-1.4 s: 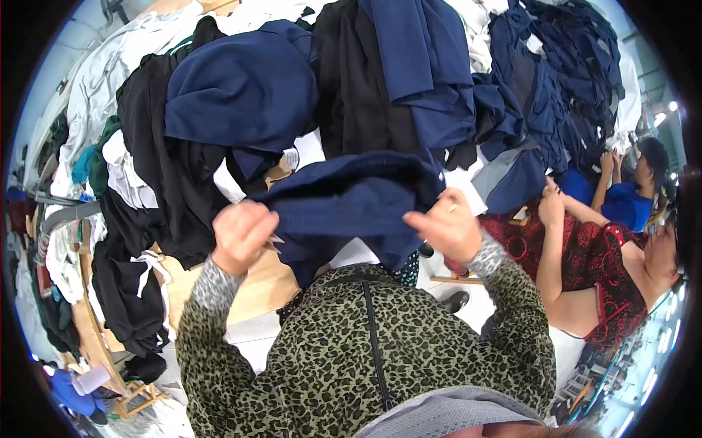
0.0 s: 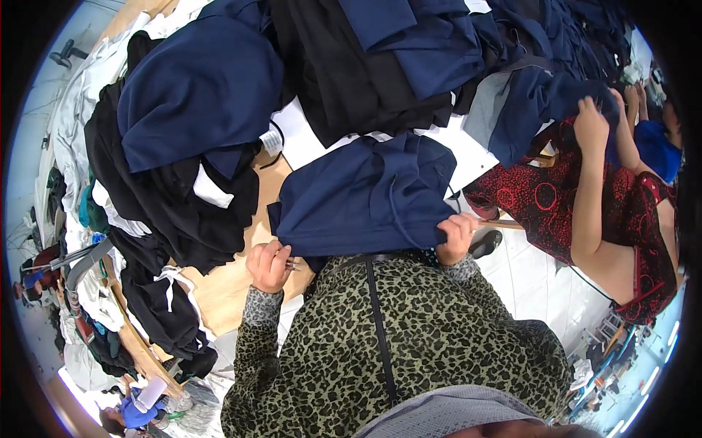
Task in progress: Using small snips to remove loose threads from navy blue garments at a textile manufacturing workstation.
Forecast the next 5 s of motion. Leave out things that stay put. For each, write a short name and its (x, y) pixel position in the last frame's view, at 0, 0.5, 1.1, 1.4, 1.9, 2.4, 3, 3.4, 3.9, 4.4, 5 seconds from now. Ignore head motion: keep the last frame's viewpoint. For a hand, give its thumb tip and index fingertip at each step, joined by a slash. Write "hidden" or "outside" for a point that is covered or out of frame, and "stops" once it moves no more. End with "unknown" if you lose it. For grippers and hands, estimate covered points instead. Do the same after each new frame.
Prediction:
navy blue shorts with white logo: (362, 203) (354, 199) (356, 191) (339, 188) (333, 190) (339, 192) (341, 190) (343, 188) (351, 186) (337, 173) (336, 174)
small metal thread snips: (291, 263) (292, 245) (329, 165) (255, 197) (257, 211) (247, 211) (239, 209) (234, 207) (236, 203) (269, 195) (315, 185)
left hand: (288, 253)/(287, 246) (290, 246)/(291, 240) (347, 169)/(336, 162) (286, 199)/(285, 194) (280, 207)/(280, 203) (272, 211)/(270, 205) unknown
right hand: (434, 232)/(438, 223) (424, 158)/(427, 162) (416, 140)/(414, 144) (447, 170)/(443, 173) (420, 160)/(427, 170) (444, 225)/(448, 222) (422, 193)/(420, 199) (431, 173)/(425, 177) (455, 168)/(447, 170) (375, 183)/(347, 184) (358, 216)/(364, 165)

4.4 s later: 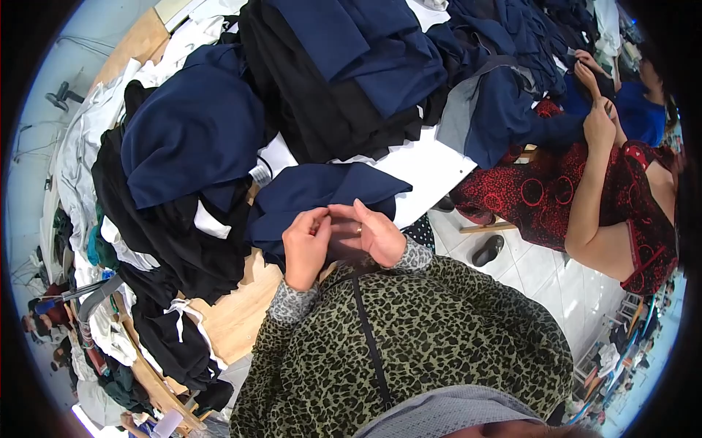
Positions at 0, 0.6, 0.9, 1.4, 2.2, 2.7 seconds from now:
navy blue shorts with white logo: (324, 197) (323, 199) (323, 199) (333, 208) (338, 208) (305, 206)
small metal thread snips: (265, 223) (305, 211) (304, 211) (285, 215) (285, 204) (350, 206)
left hand: (330, 217)/(324, 207) (331, 212)/(320, 197) (326, 212)/(315, 193) (297, 203)/(295, 190) (299, 193)/(300, 181) (359, 206)/(353, 191)
right hand: (358, 202)/(334, 206) (348, 235)/(349, 187) (344, 239)/(347, 187) (404, 191)/(409, 182) (398, 177)/(391, 161) (379, 186)/(366, 175)

